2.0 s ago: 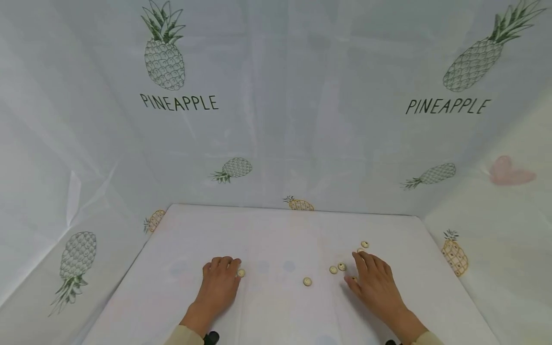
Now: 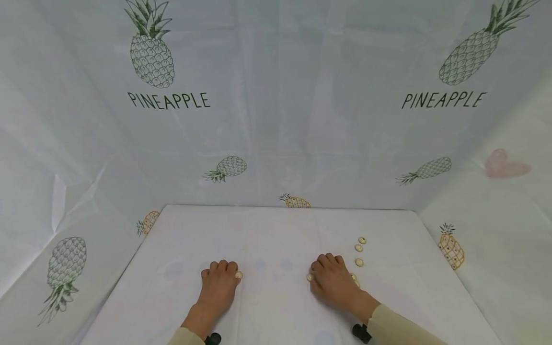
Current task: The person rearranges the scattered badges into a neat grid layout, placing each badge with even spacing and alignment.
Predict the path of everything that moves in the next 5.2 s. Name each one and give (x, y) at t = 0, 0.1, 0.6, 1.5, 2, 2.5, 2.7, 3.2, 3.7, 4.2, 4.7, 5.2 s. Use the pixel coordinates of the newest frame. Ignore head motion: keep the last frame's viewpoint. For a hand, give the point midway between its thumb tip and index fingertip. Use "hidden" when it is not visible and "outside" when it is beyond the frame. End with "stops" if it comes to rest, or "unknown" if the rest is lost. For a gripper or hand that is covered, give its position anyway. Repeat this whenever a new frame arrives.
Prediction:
round cream badge: (310, 278) (310, 277) (310, 277) (327, 250) (317, 237) stops
right hand: (315, 280) (315, 280) (314, 281) (331, 255) (320, 241) (319, 243) (318, 243) (319, 243) (319, 243) (331, 238) (338, 264) (336, 271)

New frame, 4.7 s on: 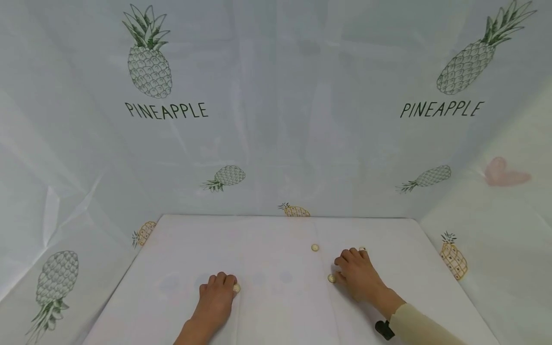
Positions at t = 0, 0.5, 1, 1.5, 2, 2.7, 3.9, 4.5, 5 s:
right hand: (339, 274) (337, 282) (338, 283) (335, 285) (336, 284) (337, 283) (334, 279) (332, 275) (330, 274)

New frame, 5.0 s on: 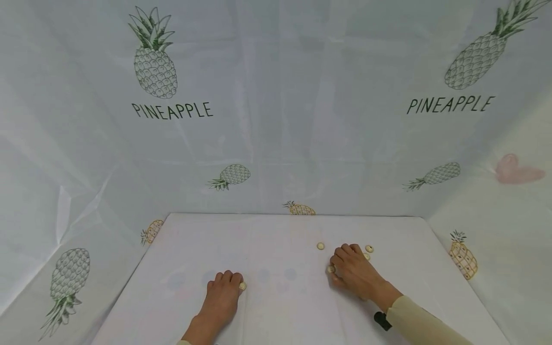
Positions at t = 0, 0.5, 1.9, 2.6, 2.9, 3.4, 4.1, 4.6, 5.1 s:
round cream badge: (329, 269) (327, 261) (302, 246) stops
right hand: (336, 273) (334, 264) (308, 249) (306, 250) (306, 249) (311, 248) (356, 259) (353, 276) (350, 277)

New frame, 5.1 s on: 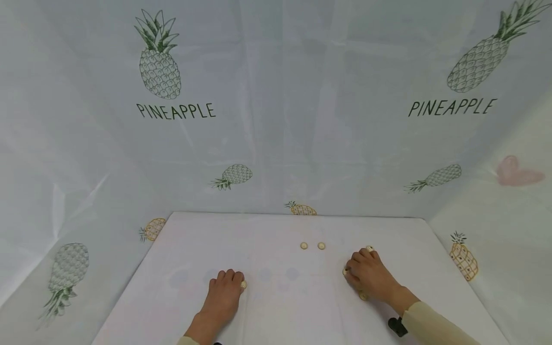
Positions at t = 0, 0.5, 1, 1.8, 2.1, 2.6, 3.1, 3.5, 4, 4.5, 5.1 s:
round cream badge with dark mark: (346, 272) (345, 272) (345, 273) (345, 272) (342, 267) (335, 263) (329, 259) (321, 255) (312, 250) (301, 246) (285, 246)
right hand: (351, 277) (351, 276) (350, 277) (350, 277) (349, 269) (341, 266) (334, 261) (325, 257) (315, 251) (306, 249) (291, 248)

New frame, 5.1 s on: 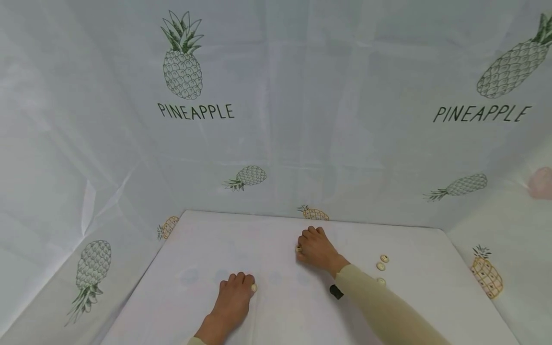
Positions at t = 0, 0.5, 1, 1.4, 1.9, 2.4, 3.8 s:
right hand: (304, 253) (301, 254) (302, 254) (316, 250) (363, 257) (389, 273) (391, 288)

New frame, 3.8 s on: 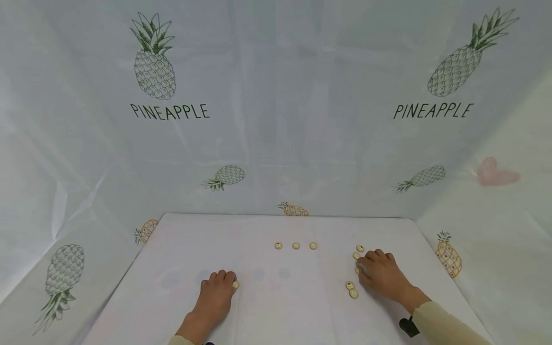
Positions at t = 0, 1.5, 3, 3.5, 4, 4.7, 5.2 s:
round cream badge: (359, 269) (319, 260) stops
right hand: (364, 274) (323, 264) (319, 266) (319, 266) (332, 258) (365, 259) (360, 260)

